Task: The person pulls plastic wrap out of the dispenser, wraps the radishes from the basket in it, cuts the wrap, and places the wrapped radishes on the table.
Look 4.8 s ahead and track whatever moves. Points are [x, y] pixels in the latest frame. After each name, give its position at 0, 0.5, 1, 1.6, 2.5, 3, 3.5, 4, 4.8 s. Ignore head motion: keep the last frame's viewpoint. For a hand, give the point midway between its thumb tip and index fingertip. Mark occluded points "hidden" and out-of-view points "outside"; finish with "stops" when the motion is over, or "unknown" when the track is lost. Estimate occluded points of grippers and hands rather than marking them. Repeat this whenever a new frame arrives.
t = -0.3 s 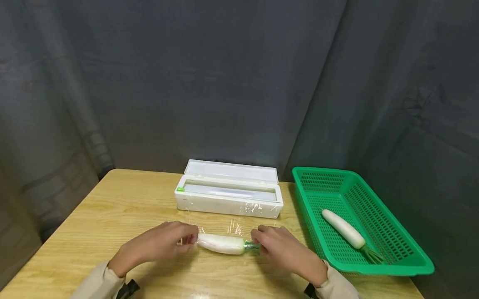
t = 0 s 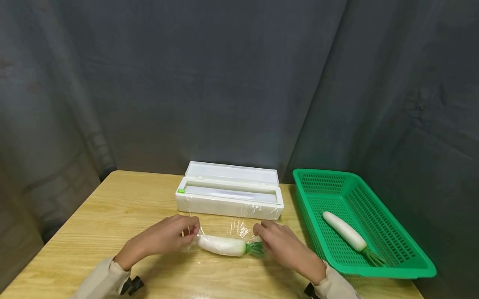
white radish with green stem: [226, 246] [226, 246] [228, 244] [228, 236] [227, 230] [231, 229] [231, 226] [228, 223] [225, 223]
clear plastic wrap sheet: [227, 235] [226, 232] [229, 234] [228, 227] [227, 223] [229, 222] [228, 220] [226, 219] [223, 219]
left hand: [196, 239] [194, 224] [213, 247] [214, 237] [212, 234] [219, 229] [221, 229] [210, 224] [202, 210]
right hand: [264, 239] [264, 234] [246, 251] [247, 238] [239, 234] [241, 231] [258, 233] [256, 232] [252, 226]

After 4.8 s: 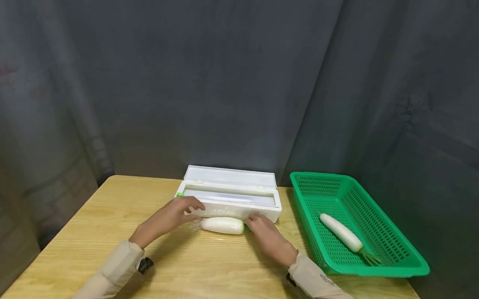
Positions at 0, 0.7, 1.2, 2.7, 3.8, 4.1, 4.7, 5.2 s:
left hand: [202, 213] [185, 195] stops
right hand: [252, 228] [234, 216] [213, 203] [182, 196] [238, 205] [243, 205] [251, 204] [273, 206]

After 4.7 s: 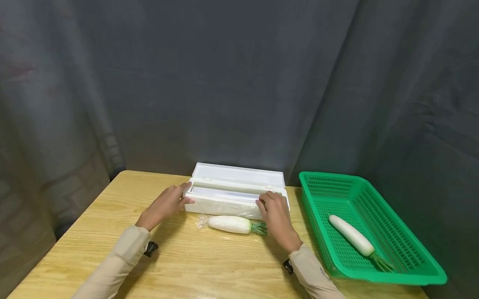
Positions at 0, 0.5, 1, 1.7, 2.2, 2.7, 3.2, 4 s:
white radish with green stem: [233, 224] [233, 224] [233, 224] [231, 221] [230, 227] [233, 239] [230, 239] [235, 236]
clear plastic wrap sheet: [232, 219] [232, 219] [232, 219] [227, 218] [226, 225] [231, 235] [230, 237] [232, 234]
left hand: [193, 196] [193, 195] [194, 195] [192, 195] [217, 216] [220, 241] [221, 246] [224, 236]
right hand: [258, 203] [280, 206] [276, 206] [242, 231] [241, 239] [240, 247] [241, 246] [247, 245]

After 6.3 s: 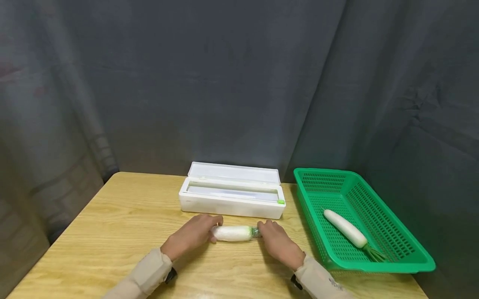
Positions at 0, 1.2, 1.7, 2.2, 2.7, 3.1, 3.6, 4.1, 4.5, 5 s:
white radish with green stem: [234, 233] [235, 229] [234, 229] [236, 229] [237, 226] [231, 220] [205, 204] [173, 189] [160, 192] [162, 195]
clear plastic wrap sheet: [234, 233] [235, 229] [234, 229] [236, 229] [237, 226] [231, 220] [205, 204] [173, 189] [160, 192] [162, 195]
left hand: [219, 239] [215, 236] [215, 234] [223, 231] [234, 230] [225, 226] [201, 212] [172, 197] [160, 198] [160, 202]

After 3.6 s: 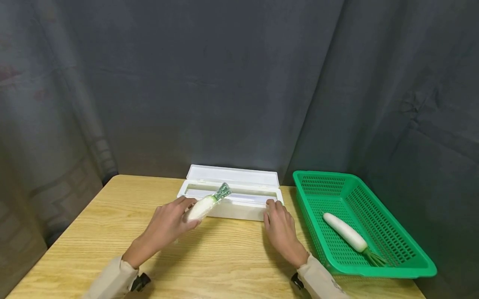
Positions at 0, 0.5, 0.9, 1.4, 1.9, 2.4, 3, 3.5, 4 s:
white radish with green stem: [203, 207] [171, 191] [158, 194] [160, 197] stops
clear plastic wrap sheet: [203, 207] [171, 191] [158, 194] [160, 197] stops
left hand: [199, 215] [169, 200] [158, 201] [158, 205] [160, 210] [165, 193] [205, 196] stops
right hand: [269, 212] [269, 212] [270, 212] [269, 212] [268, 211] [269, 211] [264, 206] stops

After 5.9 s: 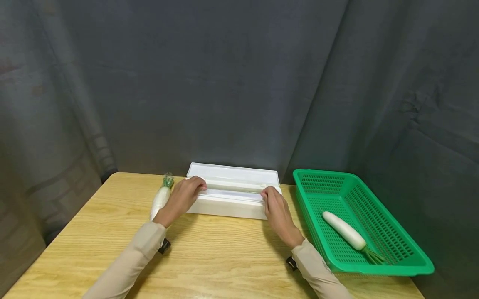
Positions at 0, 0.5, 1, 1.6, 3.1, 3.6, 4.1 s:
left hand: [207, 190] [204, 187] [202, 189] [201, 197] [198, 182] [196, 178] [196, 176]
right hand: [265, 196] [266, 196] [260, 213] [273, 215] [279, 195] [283, 191] [287, 189]

